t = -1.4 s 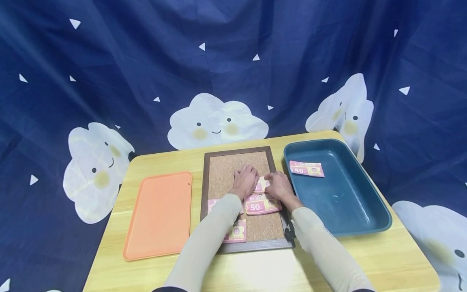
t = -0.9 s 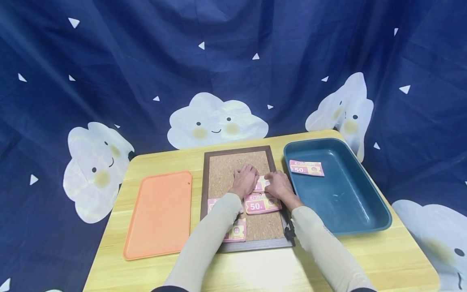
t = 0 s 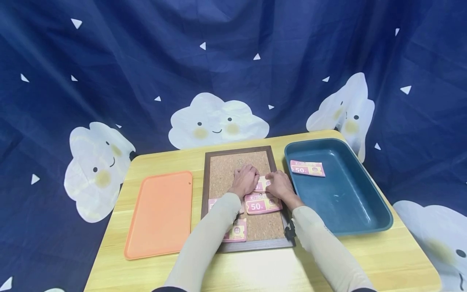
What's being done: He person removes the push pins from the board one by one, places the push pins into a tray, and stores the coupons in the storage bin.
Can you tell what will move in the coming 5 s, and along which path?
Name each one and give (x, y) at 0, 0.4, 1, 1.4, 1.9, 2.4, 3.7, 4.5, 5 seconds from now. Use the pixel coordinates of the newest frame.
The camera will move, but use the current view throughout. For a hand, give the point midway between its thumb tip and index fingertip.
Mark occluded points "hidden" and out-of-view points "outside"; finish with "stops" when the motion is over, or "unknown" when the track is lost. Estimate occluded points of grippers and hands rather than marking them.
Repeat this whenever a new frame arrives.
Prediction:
pink 50 coupon: (261, 184) (261, 184) (259, 181) (259, 178) (261, 174) (264, 171) (272, 167) (279, 164) (283, 164)
left hand: (257, 176) (256, 175) (253, 176) (249, 175) (241, 175) (237, 173) (221, 174) (211, 173) (205, 175)
right hand: (266, 184) (266, 182) (265, 178) (265, 175) (268, 170) (271, 167) (280, 162) (287, 160) (292, 160)

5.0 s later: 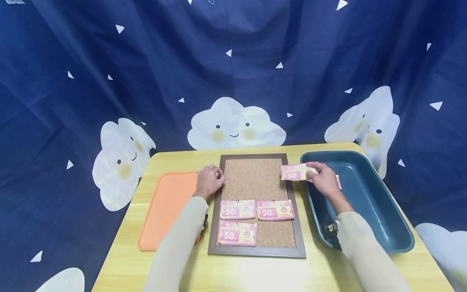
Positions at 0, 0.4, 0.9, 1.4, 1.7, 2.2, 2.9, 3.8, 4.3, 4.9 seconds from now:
pink 50 coupon: (298, 172) (301, 171) (305, 171) (309, 172) (311, 172) (314, 174) (319, 177) stops
left hand: (220, 177) (217, 177) (211, 177) (205, 179) (203, 180) (200, 181) stops
right hand: (308, 169) (312, 169) (316, 169) (322, 169) (325, 169) (329, 172) (332, 177) (331, 182) stops

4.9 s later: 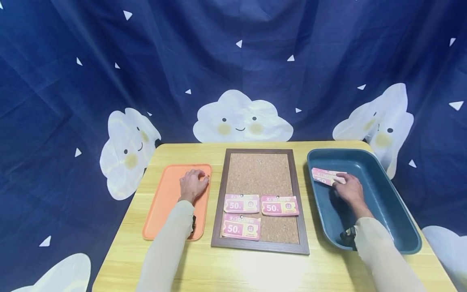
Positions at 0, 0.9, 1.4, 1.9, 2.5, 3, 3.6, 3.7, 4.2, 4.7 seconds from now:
left hand: (204, 177) (206, 174) (211, 172) (215, 172) (220, 174) (223, 177) (226, 181) (227, 181) (231, 185) (235, 191)
right hand: (337, 179) (336, 171) (332, 168) (329, 166) (321, 166) (312, 167) (303, 169) (301, 169) (289, 172) (277, 179)

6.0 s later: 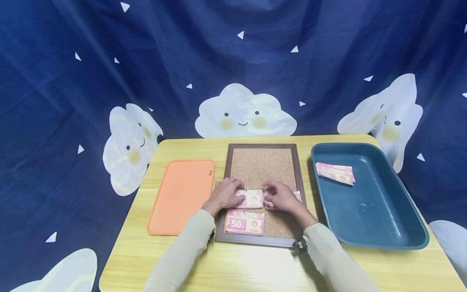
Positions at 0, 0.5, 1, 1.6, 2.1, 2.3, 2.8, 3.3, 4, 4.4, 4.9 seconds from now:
right hand: (263, 192) (259, 196) (257, 197) (255, 194) (253, 197) (253, 197) (253, 197) (254, 197) (253, 197) (254, 195) (258, 193)

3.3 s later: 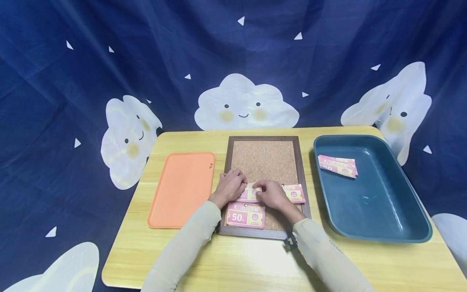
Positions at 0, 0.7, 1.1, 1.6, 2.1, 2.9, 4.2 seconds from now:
pink 50 coupon: (247, 192) (247, 192) (248, 191) (251, 190) (258, 186) (269, 184) (290, 178)
small metal push pin: hidden hidden hidden hidden hidden (241, 183) (214, 179)
left hand: (244, 185) (244, 184) (244, 183) (243, 181) (241, 182) (239, 182) (216, 183)
right hand: (255, 192) (254, 191) (255, 190) (259, 188) (266, 183) (278, 181) (302, 176)

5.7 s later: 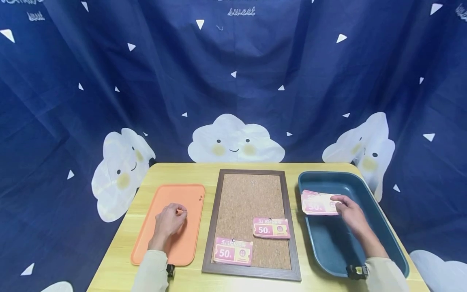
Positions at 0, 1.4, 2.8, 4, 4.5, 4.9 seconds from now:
left hand: (183, 212) (184, 212) (184, 212) (201, 204) (210, 205) (214, 207)
right hand: (335, 202) (334, 211) (331, 210) (321, 201) (315, 202) (311, 203)

